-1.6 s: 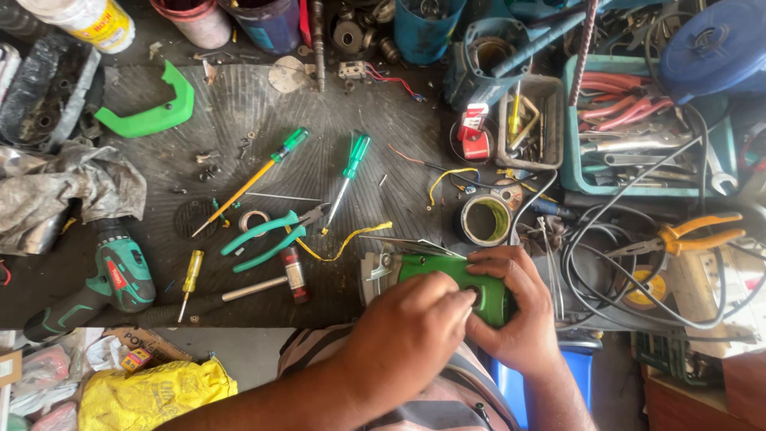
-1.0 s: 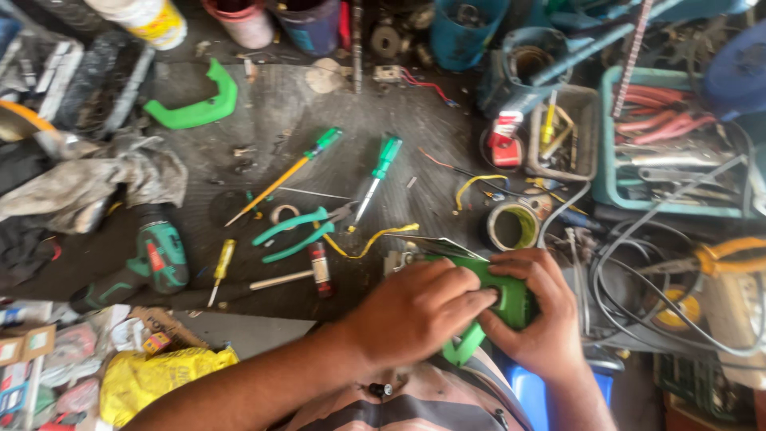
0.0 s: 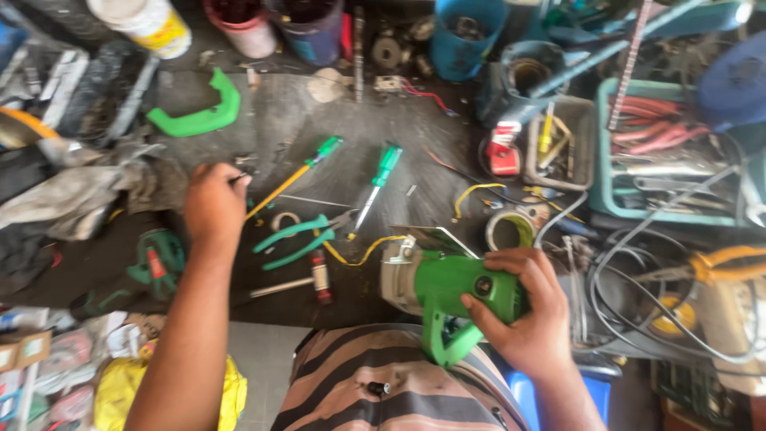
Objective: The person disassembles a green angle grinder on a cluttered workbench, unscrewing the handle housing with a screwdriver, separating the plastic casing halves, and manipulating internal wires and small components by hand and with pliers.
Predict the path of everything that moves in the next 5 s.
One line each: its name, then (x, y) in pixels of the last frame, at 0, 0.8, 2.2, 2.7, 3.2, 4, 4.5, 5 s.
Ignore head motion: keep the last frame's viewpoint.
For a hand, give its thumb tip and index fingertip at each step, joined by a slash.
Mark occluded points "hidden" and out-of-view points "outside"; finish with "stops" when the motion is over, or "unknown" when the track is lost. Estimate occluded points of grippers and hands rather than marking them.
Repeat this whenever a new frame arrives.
green angle grinder: (452, 287) (463, 299) (444, 289) (448, 286) (447, 290) (441, 286) stops
long screwdriver with yellow shaft and green handle: (296, 176) (296, 176) (296, 176) (296, 176) (281, 175) (328, 259) stops
black round brush cap: (243, 177) (479, 292) hidden hidden hidden (475, 288) stops
left hand: (250, 170)/(237, 166) (462, 312)/(471, 293) (372, 177)/(376, 165) (362, 155)/(349, 141) (289, 180)/(272, 181) (322, 269)/(319, 231) (341, 270)/(324, 206) (339, 266)/(324, 220)
right hand: (469, 297)/(491, 265) (468, 308)/(486, 270) (477, 295)/(483, 289) (485, 300)/(495, 289) (481, 303)/(494, 292) (471, 295)/(481, 279) stops

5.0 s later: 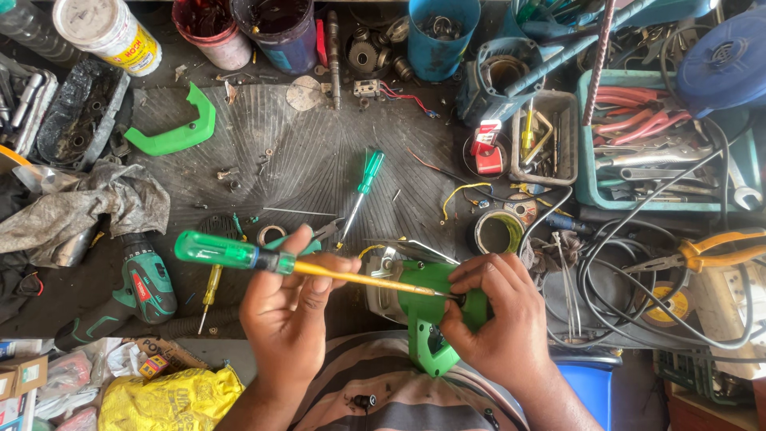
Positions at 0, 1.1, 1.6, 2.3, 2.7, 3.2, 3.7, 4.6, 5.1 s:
green angle grinder: (427, 295) (419, 297) (421, 293) (422, 296) (406, 301) (422, 278) (412, 211) stops
long screwdriver with yellow shaft and green handle: (314, 271) (307, 248) (301, 270) (180, 252) (150, 233) (156, 210) stops
small carbon brush with spring: hidden hidden hidden hidden hidden hidden hidden (256, 247) (272, 275)
left hand: (325, 281)/(309, 235) (323, 280)/(315, 233) (341, 269)/(331, 220) (230, 255)/(213, 196) (176, 234)/(170, 215) (185, 210)/(182, 195) (273, 157)/(262, 150) (257, 253)/(243, 242) (269, 287)/(264, 270)
right hand: (453, 305)/(464, 290) (441, 306)/(451, 291) (441, 301)/(453, 278) (451, 297)/(467, 265) (444, 298)/(451, 287) (485, 329)/(517, 321) (531, 250)/(515, 237) (538, 231)/(484, 220) (521, 188)/(475, 186)

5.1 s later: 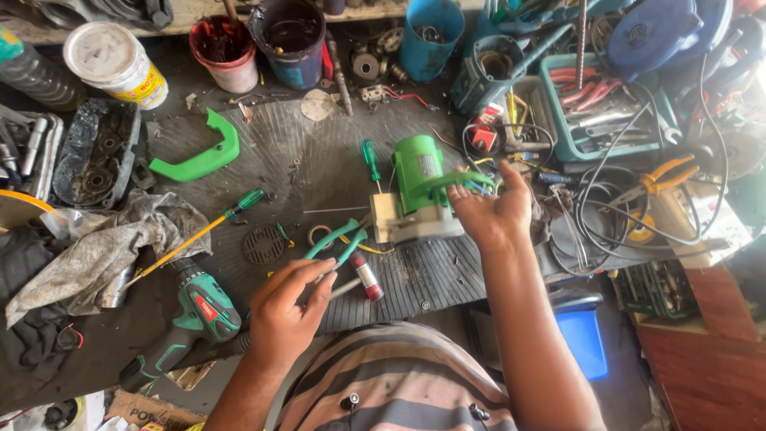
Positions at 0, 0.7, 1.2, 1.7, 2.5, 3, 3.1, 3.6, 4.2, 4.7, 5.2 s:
green angle grinder: (424, 192) (468, 250) (475, 273) (457, 278) (475, 253) (449, 273) (446, 275) (453, 276) (455, 272) (468, 275) (465, 270)
small carbon brush with spring: (333, 266) (388, 287) (416, 267) (403, 228) (429, 261) (416, 287) hidden hidden hidden hidden hidden
left hand: (331, 278)/(326, 261) (384, 297)/(381, 284) (415, 273)/(412, 264) (395, 231)/(403, 225) (428, 274)/(425, 257) (413, 305)/(409, 286) (415, 305)/(408, 286) (415, 302)/(414, 258) (420, 299)/(422, 274) (433, 277)/(432, 252) (429, 274)/(427, 242)
right hand: (510, 158)/(466, 167) (480, 286)/(480, 279) (464, 309)/(526, 279) (441, 314)/(454, 239) (482, 261)/(480, 210) (453, 284)/(464, 265) (453, 280)/(464, 263) (454, 276)/(464, 259) (454, 272)/(466, 257) stops

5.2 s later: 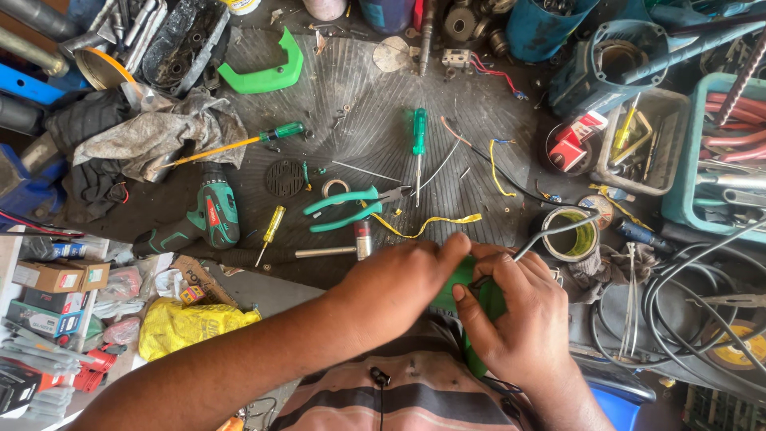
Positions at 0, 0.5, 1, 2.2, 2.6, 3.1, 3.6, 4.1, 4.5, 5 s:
black round brush cap: hidden hidden hidden (328, 144) (423, 264) (430, 277) stops
left hand: (436, 279)/(449, 245) (416, 291)/(422, 279) (428, 288)/(428, 275) (345, 147)/(339, 135) (417, 276)/(419, 263) (409, 290)/(424, 280) (410, 297)/(419, 285) (413, 297)/(424, 284) (412, 298)/(424, 284) (423, 291)/(420, 271)
right hand: (461, 291)/(480, 280) (460, 289)/(483, 279) (471, 285)/(489, 273) (470, 290)/(488, 272) (461, 296)/(462, 240) (458, 298)/(462, 239) (453, 301)/(458, 244) (454, 300)/(458, 245) (451, 299)/(458, 244) (450, 302)/(457, 252)

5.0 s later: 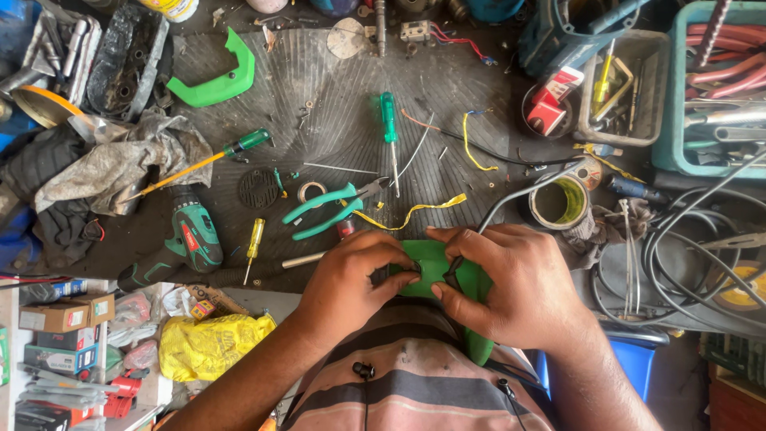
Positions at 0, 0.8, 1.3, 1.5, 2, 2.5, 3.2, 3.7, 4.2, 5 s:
green angle grinder: (448, 275) (441, 274) (448, 275) (443, 274) (448, 273) (448, 273) (462, 276) (465, 278) (457, 277) (477, 329)
long screwdriver with yellow shaft and green handle: (206, 162) (206, 162) (206, 162) (206, 162) (268, 217) (361, 275) (409, 305) (395, 293) (365, 324) (422, 322)
left hand: (413, 285)/(406, 264) (415, 278)/(413, 264) (406, 265)/(414, 252) (298, 185)/(294, 158) (293, 215)/(293, 211) (382, 276)/(388, 267) (418, 296)/(434, 272) (430, 291)/(391, 200) (385, 364)/(383, 266) (388, 311)/(463, 336)
right hand: (439, 295)/(439, 241) (446, 290)/(462, 256) (448, 289)/(464, 255) (445, 288)/(462, 257) (443, 291)/(443, 245) (445, 292)/(462, 260) (446, 294)/(460, 258) (448, 290)/(456, 253) (446, 290)/(462, 255) (439, 313)/(459, 260)

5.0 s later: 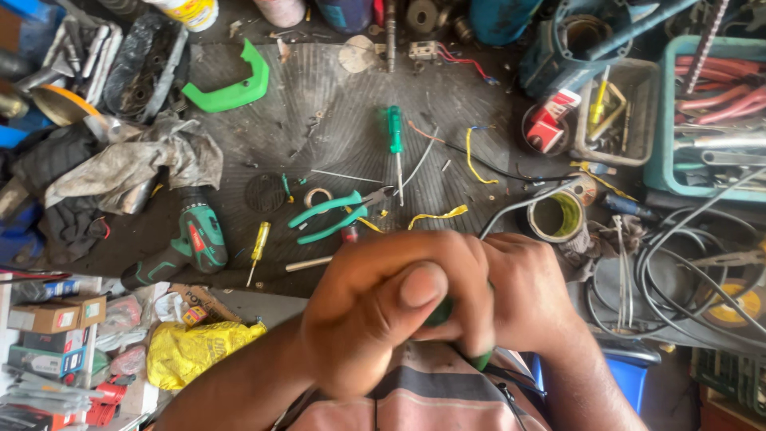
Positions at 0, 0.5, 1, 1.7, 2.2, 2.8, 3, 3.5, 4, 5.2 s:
green angle grinder: (476, 335) (465, 309) (453, 283) (477, 291) (481, 300) (433, 293) (420, 297) (474, 308) (476, 295) (424, 277)
long screwdriver with yellow shaft and green handle: (438, 310) hidden hidden (402, 274) (359, 291) (221, 176) (222, 191) stops
black round brush cap: hidden hidden (414, 274) hidden hidden (404, 284) (404, 290) hidden hidden hidden
left hand: (414, 293)/(472, 327) (452, 378)/(481, 354) (439, 407)/(469, 372) (390, 304)/(417, 244) (312, 305)/(392, 274) (310, 221)/(313, 186) (397, 321)/(421, 249) (423, 322)/(445, 266) (433, 316)/(449, 254) (352, 293)/(352, 263)
right hand: (440, 318)/(460, 268) (438, 335)/(437, 262) (442, 306)/(451, 262) (454, 297)/(468, 260) (463, 304)/(467, 258) (436, 317)/(426, 252) (411, 326)/(412, 280) (555, 350)/(585, 327) (525, 320)/(530, 290) (519, 313)/(508, 308)

